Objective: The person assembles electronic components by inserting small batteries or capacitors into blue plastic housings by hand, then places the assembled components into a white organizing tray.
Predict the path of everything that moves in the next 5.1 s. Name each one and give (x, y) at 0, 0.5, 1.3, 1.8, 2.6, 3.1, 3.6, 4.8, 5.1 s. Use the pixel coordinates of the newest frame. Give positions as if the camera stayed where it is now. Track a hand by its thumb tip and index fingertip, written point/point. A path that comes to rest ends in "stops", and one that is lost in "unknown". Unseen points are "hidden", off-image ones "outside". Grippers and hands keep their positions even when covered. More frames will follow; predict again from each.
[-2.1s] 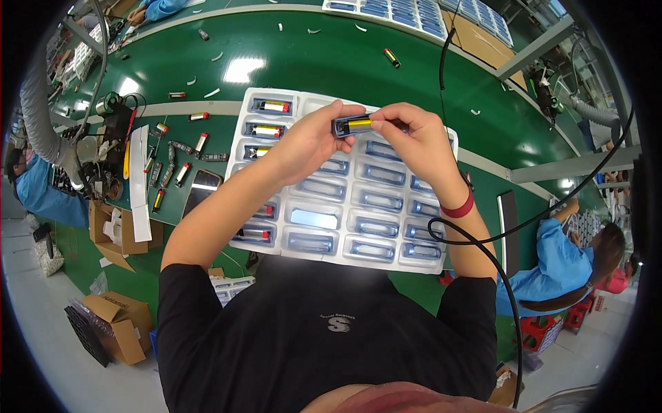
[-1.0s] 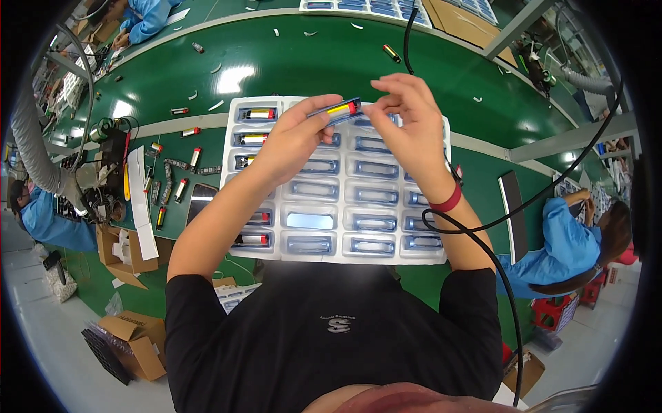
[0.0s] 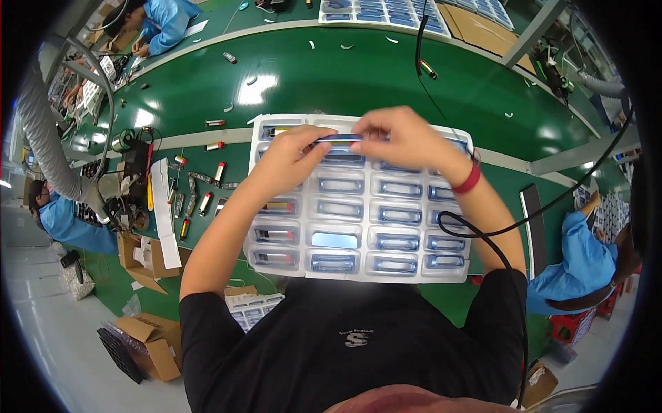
blue plastic housing: (341, 158) (341, 158) (350, 136) (369, 147) (371, 141) (359, 159) (346, 140) (336, 159) (340, 157)
red-capped battery module: (360, 142) (347, 135) stops
red-capped battery module: hidden (330, 104) (397, 116) (373, 138) (375, 140) hidden hidden (337, 160) (341, 158)
red-capped battery module: (214, 123) (214, 123) (214, 123) (214, 123) (214, 123) (214, 123) hidden (265, 112) (277, 115)
left hand: (323, 145)/(331, 132) (332, 132)/(336, 129) (335, 129)/(341, 127) (340, 118)/(372, 126) (361, 140)/(375, 131) (347, 165)/(363, 146) (331, 152)/(348, 133) (269, 121)/(276, 112) (284, 121)/(293, 105)
right hand: (364, 129)/(360, 115) (334, 111)/(334, 107) (421, 114)/(409, 103) (394, 136)/(391, 123) (392, 138)/(392, 117) (381, 167)/(375, 148) (365, 153)/(362, 138) (356, 157)/(358, 153) (374, 137)/(374, 135)

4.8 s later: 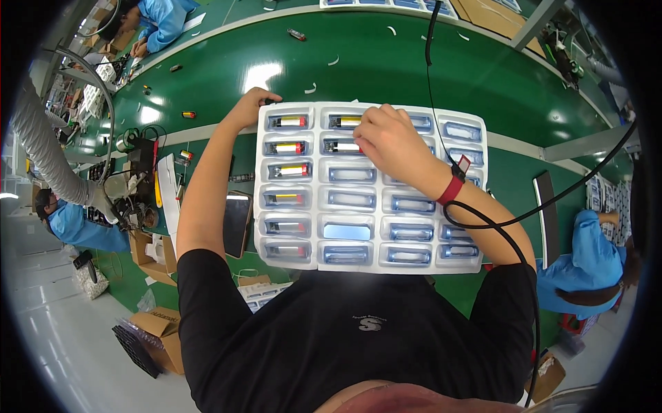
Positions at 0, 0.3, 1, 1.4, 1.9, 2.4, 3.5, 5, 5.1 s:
blue plastic housing: (350, 174) (350, 174) (350, 174) (358, 173) (362, 144) (371, 141) (355, 147) (365, 178) (365, 176)
red-capped battery module: (268, 101) (279, 104) (362, 133) (404, 128) (364, 165) (364, 156) hidden hidden hidden
left hand: (273, 110)/(280, 101) (288, 109)/(296, 93) (334, 128)/(339, 132) (344, 179)/(350, 171) (342, 122)/(369, 127) (349, 124)/(379, 126) (347, 156)/(360, 133) (356, 177)/(361, 158) (356, 176)/(361, 157)
right hand: (364, 143)/(365, 139) (381, 122)/(381, 120) (379, 122)/(370, 109) (415, 112)/(407, 105) (395, 145)/(393, 127) (391, 144)/(390, 130) (382, 150)/(372, 131) (379, 174)/(371, 158) (378, 173)/(373, 157)

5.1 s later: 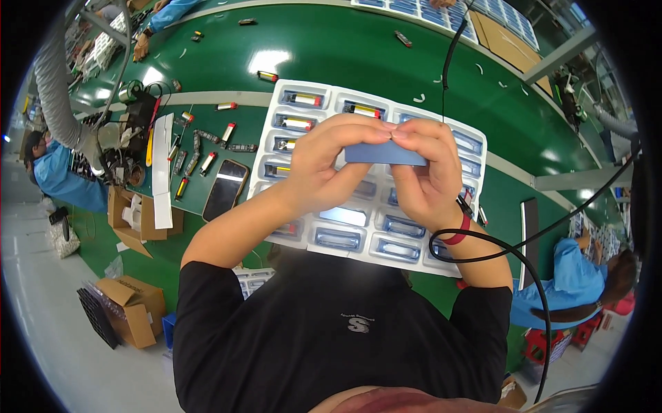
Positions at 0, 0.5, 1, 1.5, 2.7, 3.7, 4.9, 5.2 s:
blue plastic housing: (385, 154) (365, 123) (335, 116) (357, 159) stops
blue plastic housing: (360, 188) (360, 188) (360, 188) (360, 188) (328, 150) (384, 141) (368, 135) (353, 135)
red-capped battery module: (241, 148) (241, 148) (241, 148) (243, 146) (373, 158) (388, 140) hidden hidden
left hand: (372, 155)/(384, 135) (353, 130)/(365, 104) (323, 128)/(330, 96) (238, 150)/(244, 139) (310, 144)/(326, 127) (365, 120)/(391, 127) (354, 145)/(365, 122) (339, 145)/(349, 123)
right hand: (392, 158)/(394, 138) (368, 130)/(381, 102) (363, 135)/(360, 110) (378, 157)/(378, 150) (383, 157)/(380, 151) (407, 147)/(404, 131) (387, 148)/(386, 127) (371, 143)/(369, 124)

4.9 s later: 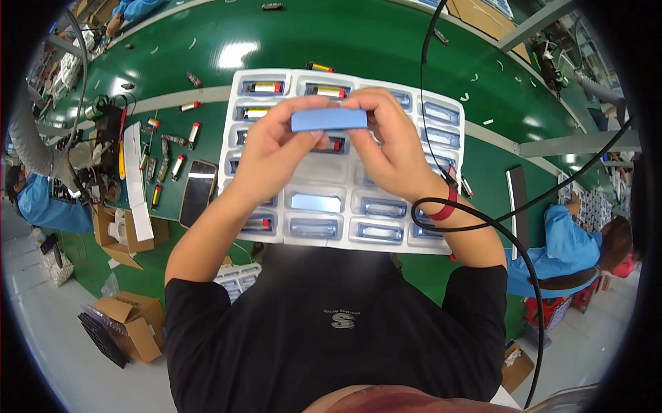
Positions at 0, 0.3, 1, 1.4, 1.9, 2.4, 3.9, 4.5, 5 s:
blue plastic housing: (329, 120) (315, 122) (321, 176) stops
blue plastic housing: (316, 202) (316, 202) (317, 203) (327, 183) (336, 141) (345, 141) (348, 142) (323, 146) (315, 202)
red-capped yellow battery module: (320, 67) (320, 67) (341, 53) (358, 112) (357, 143) (352, 144) (350, 146) (329, 179) (316, 202)
left hand: (318, 132)/(327, 106) (302, 133)/(310, 110) (303, 189)/(312, 176) (310, 184)/(315, 173) (311, 128)/(339, 123) (340, 154)/(349, 126) (340, 155)/(350, 128) (311, 159)/(319, 128) (196, 137)/(188, 128)
right hand: (353, 131)/(349, 109) (335, 127)/(331, 107) (349, 59)/(353, 54) (379, 122)/(372, 103) (380, 149)/(373, 133) (374, 144)/(366, 133) (368, 148)/(363, 120) (346, 151)/(337, 129) (335, 203)/(337, 196)

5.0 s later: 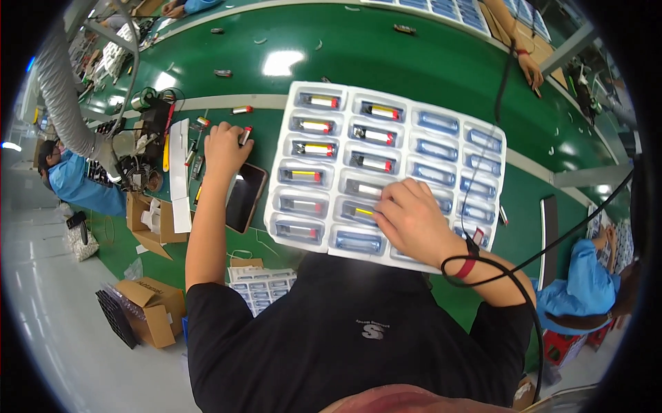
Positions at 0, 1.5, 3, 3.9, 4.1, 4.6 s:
blue plastic housing: (362, 213) (375, 198) stops
blue plastic housing: (358, 242) (369, 158) (402, 172) (365, 244) (361, 242) (359, 241)
red-capped yellow battery module: (363, 213) (373, 197) stops
red-capped battery module: (245, 135) (429, 158) hidden hidden (364, 243) (362, 243)
red-capped battery module: (326, 80) (326, 80) (326, 80) (326, 80) (428, 98) (576, 125)
left hand: (245, 137)/(238, 128) (351, 143)/(374, 141) (380, 177)/(397, 150) (347, 247)/(367, 229) (350, 245)/(358, 233) (370, 236)/(386, 222)
right hand: (381, 215)/(384, 209) (448, 163)/(443, 144) (419, 181)/(413, 154) (409, 96)/(409, 89) (407, 100)/(414, 93) (491, 95)/(480, 79)

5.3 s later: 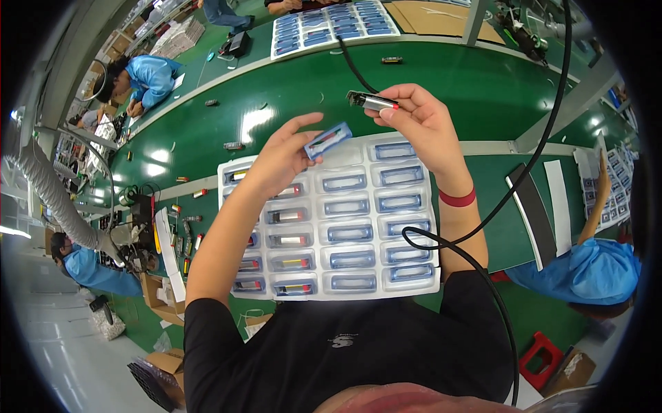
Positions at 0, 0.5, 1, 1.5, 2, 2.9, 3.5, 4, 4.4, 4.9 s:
blue plastic housing: (328, 140) (338, 136) (333, 134) (335, 138) (338, 138) (332, 125) (329, 122) (333, 126) (333, 124) (334, 120)
red-capped battery module: (373, 102) (282, 135) (273, 146) (268, 157) (271, 153) (282, 145) (281, 151) (287, 148) (288, 147) (308, 144)
left hand: (311, 132)/(323, 124) (314, 123)/(340, 120) (302, 113)/(338, 121) (304, 115)/(343, 123) (321, 124)/(345, 124) (332, 136)/(337, 117) (331, 134)/(326, 112) (330, 140)/(332, 113) (333, 136)/(334, 110) (333, 124)/(338, 108)
right hand: (385, 108)/(378, 94) (355, 136)/(361, 120) (355, 140)/(358, 129) (361, 142)/(357, 133) (358, 135)/(357, 123) (351, 129)/(355, 118) (349, 131)/(354, 122) (351, 129)/(354, 110) stops

